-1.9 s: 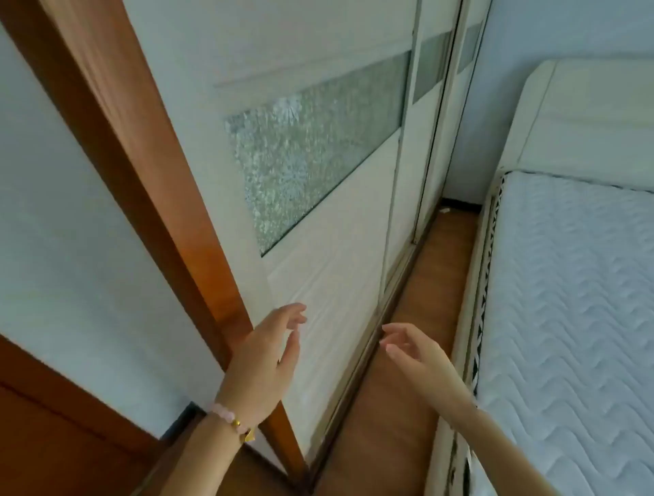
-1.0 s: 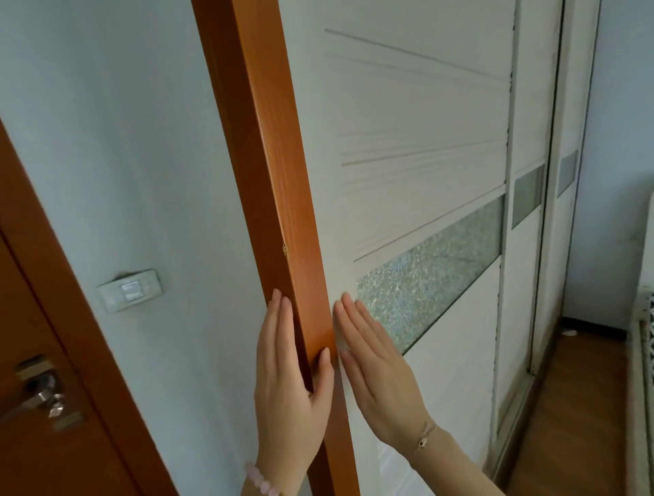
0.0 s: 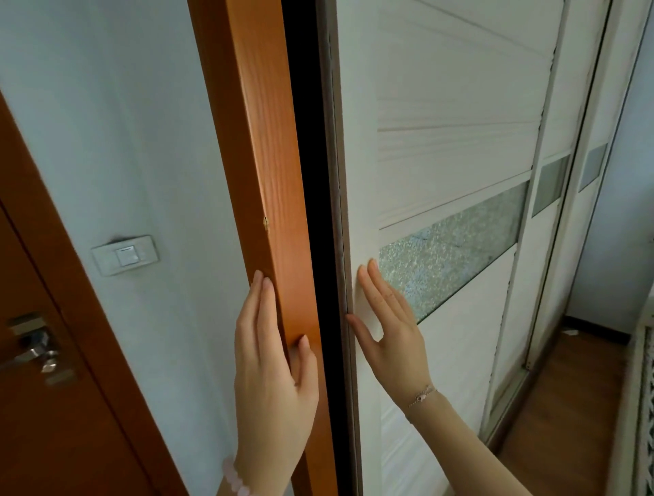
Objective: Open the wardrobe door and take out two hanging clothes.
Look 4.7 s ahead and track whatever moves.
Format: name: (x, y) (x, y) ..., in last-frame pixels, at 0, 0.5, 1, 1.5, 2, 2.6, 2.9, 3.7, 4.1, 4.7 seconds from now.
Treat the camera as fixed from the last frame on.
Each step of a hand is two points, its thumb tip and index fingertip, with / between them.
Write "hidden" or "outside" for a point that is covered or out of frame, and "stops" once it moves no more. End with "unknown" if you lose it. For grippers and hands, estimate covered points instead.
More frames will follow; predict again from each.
white sliding wardrobe door: (439, 225) (466, 233) (488, 209) (512, 192) (540, 173) (559, 169) (559, 166) (557, 49) stops
black trousers on purple hanger: hidden hidden (387, 202) (387, 202) (387, 202) (387, 202) (387, 202) (387, 202) (386, 180) (373, 175)
grey T-shirt on blue hanger: hidden hidden hidden hidden (454, 186) (454, 186) (454, 186) (454, 186) (429, 179) (419, 175)
left hand: (303, 329)/(270, 277) (397, 352)/(372, 307) (450, 299)/(418, 294) (473, 289)/(460, 273) (504, 266)/(496, 245) (530, 238)/(507, 238) (531, 235)/(506, 236) (442, 109)/(447, 98) (414, 92)/(396, 98) (401, 98)/(387, 93)
right hand: (348, 313)/(363, 264) (384, 293)/(406, 247) (426, 268)/(446, 228) (467, 241)/(481, 210) (495, 225)/(510, 198) (514, 211)/(523, 191) (513, 212)/(525, 191) (462, 97)/(463, 79) (418, 104)/(421, 91) (425, 117)/(413, 109)

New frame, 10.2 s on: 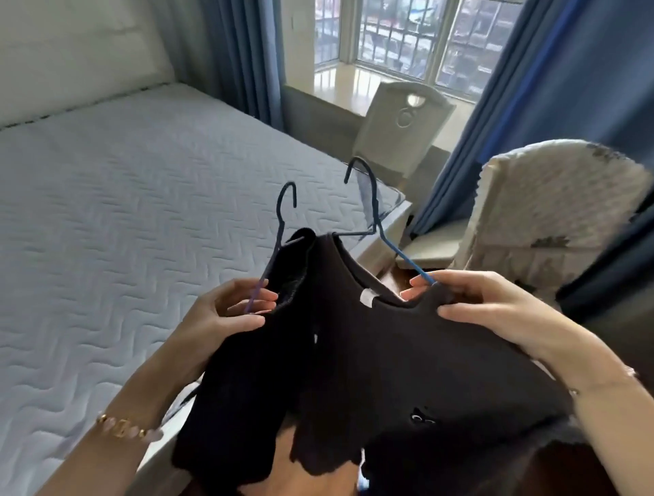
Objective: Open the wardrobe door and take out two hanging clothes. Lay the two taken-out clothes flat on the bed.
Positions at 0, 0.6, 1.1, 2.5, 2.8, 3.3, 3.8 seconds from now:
black trousers on purple hanger: (250, 373) (274, 295) (244, 262) (206, 284) (207, 276) (241, 245) (241, 245)
grey T-shirt on blue hanger: (424, 384) (411, 224) (328, 193) (284, 216) (283, 211) (286, 200) (286, 200)
left hand: (270, 323)/(273, 285) (268, 217)/(272, 201) (205, 195)/(211, 186) (157, 218)/(159, 222) (162, 209)/(153, 212) (245, 223)/(248, 218) (389, 326)/(390, 319)
right hand: (439, 309)/(409, 287) (400, 173)/(383, 166) (322, 137)/(318, 133) (258, 166)/(256, 167) (254, 170)/(250, 168) (286, 184)/(287, 187) (335, 257)/(340, 257)

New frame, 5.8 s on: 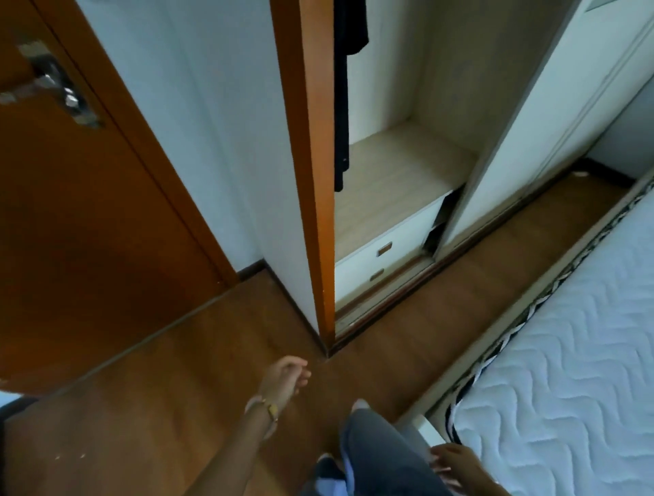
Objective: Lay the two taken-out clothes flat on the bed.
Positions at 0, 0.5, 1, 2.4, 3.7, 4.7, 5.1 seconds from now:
navy shorts on purple hanger: (340, 112) (340, 112) (340, 112) (340, 112) outside (327, 213) (395, 305)
black Li-Ning T-shirt on blue hanger: (353, 31) (353, 31) (353, 31) (353, 31) outside (401, 130) (402, 172)
right hand: (434, 463)/(431, 468) (454, 330)/(448, 332) (465, 250)/(458, 249) outside outside (429, 36)/(416, 19) (465, 84)/(461, 72)

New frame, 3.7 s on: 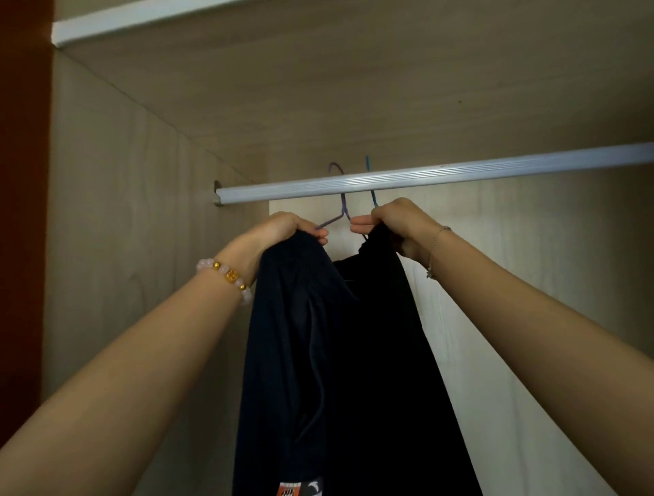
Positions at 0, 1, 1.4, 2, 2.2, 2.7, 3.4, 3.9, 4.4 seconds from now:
navy shorts on purple hanger: (291, 363) outside hidden hidden hidden hidden hidden hidden hidden
black Li-Ning T-shirt on blue hanger: (393, 378) outside outside hidden hidden hidden hidden hidden hidden
left hand: (322, 238)/(327, 236) outside unknown
right hand: (372, 224)/(366, 221) outside unknown

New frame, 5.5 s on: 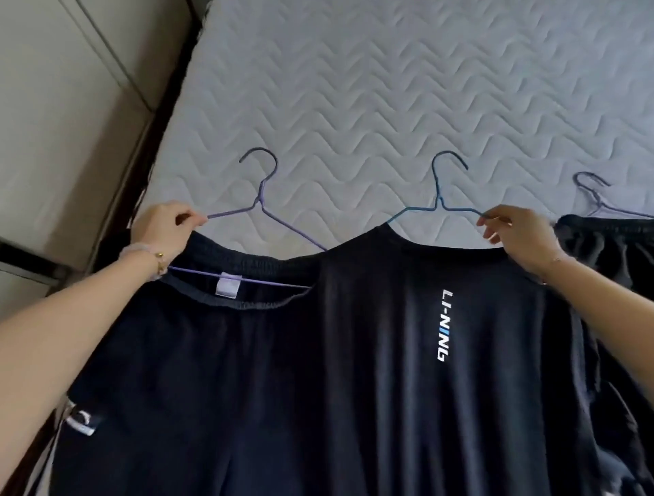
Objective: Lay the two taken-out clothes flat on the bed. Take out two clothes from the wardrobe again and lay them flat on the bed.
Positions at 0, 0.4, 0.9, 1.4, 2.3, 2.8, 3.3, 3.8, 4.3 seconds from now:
navy shorts on purple hanger: (194, 384) (205, 378) (210, 357) (211, 364) (194, 447) (207, 400) (200, 405) (191, 406) (191, 406)
black Li-Ning T-shirt on blue hanger: (450, 373) (452, 367) (435, 349) (437, 353) (456, 452) stops
left hand: (202, 214)/(205, 219) (217, 226)/(214, 236) (222, 213)/(220, 220) (226, 220)/(222, 213) outside outside outside outside outside
right hand: (489, 222)/(477, 228) (475, 240)/(460, 243) (461, 222)/(452, 225) (458, 238)/(461, 213) outside outside outside outside outside

